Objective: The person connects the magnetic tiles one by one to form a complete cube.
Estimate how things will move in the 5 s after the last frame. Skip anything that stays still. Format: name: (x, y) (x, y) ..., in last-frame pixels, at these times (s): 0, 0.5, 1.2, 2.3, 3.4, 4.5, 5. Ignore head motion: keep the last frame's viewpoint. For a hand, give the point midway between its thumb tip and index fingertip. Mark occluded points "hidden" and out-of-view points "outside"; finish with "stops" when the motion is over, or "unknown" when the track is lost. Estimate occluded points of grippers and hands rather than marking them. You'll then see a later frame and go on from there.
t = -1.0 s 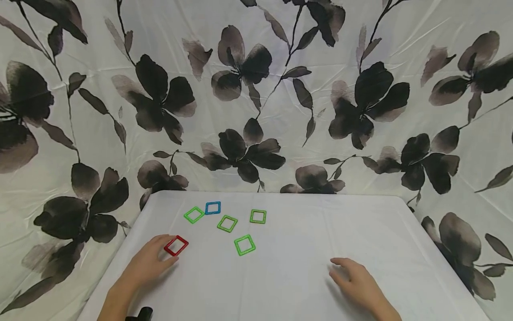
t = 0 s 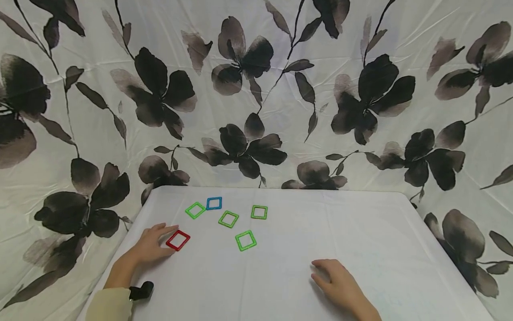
red square magnetic tile: (178, 240) (180, 241) (183, 241) (252, 240) (281, 253) stops
left hand: (171, 238) (171, 241) (176, 238) (243, 239) (271, 250) (247, 241) (233, 242)
right hand: (303, 267) (303, 268) (301, 264) (297, 251) (295, 250) (280, 252) (279, 254)

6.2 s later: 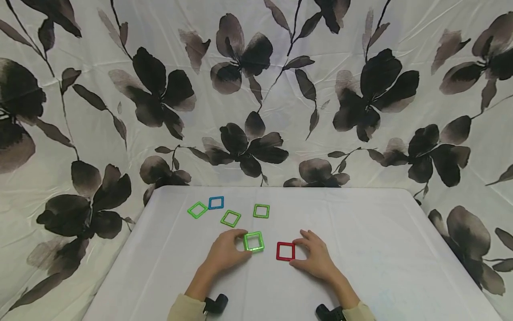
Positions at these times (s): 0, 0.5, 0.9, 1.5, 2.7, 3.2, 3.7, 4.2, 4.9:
green square magnetic tile: (254, 242) (260, 238) (261, 240) (268, 237) (285, 239) stops
left hand: (242, 241) (249, 237) (249, 237) (254, 235) (272, 236) stops

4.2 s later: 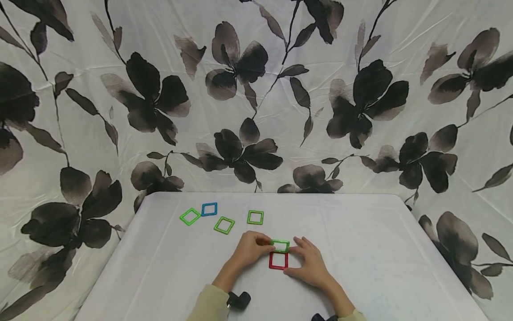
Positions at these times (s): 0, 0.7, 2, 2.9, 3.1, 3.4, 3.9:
green square magnetic tile: (281, 246) (281, 246) (280, 254) (281, 256) stops
left hand: (267, 244) (267, 244) (264, 247) (252, 252) stops

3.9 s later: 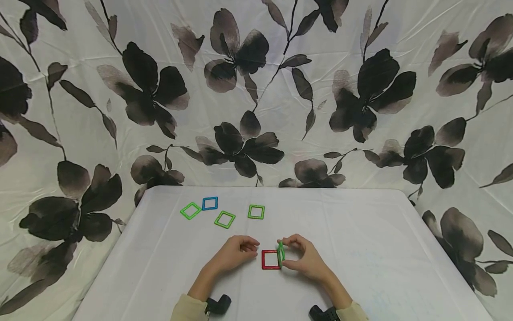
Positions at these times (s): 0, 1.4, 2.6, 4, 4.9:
green square magnetic tile: (225, 219) (225, 219) (226, 219) (258, 233) (269, 242)
left hand: (251, 248) (217, 217) (216, 214) (246, 232) (255, 238)

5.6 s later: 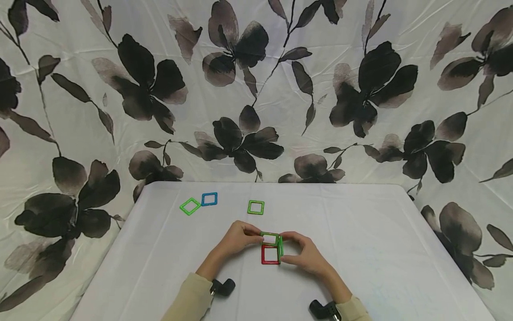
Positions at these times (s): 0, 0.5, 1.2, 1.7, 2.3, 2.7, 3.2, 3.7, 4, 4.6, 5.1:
green square magnetic tile: (281, 249) (281, 248) (282, 248) (282, 251) (282, 259) (283, 262) stops
green square magnetic tile: (271, 240) (271, 240) (272, 242) (272, 245) (275, 248) (279, 248) (283, 250) stops
left hand: (256, 236) (256, 237) (257, 242) (258, 244) (244, 236) (243, 233) (243, 214) (245, 208) (246, 206) (246, 208) (246, 212)
right hand: (272, 245) (271, 244) (274, 245) (272, 247) (274, 250) (278, 254) (279, 257) (280, 252) (278, 246) stops

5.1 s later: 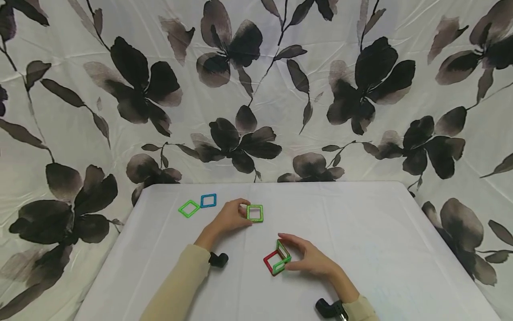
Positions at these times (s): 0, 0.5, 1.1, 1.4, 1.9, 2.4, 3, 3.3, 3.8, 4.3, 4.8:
green square magnetic tile: (255, 213) (257, 226) (262, 233) (263, 235) (270, 240) (273, 243) (274, 246) stops
left hand: (245, 213) (247, 226) (250, 230) (252, 240) (258, 245) (259, 249) (260, 250) (261, 251) (261, 253) (261, 252) (237, 233)

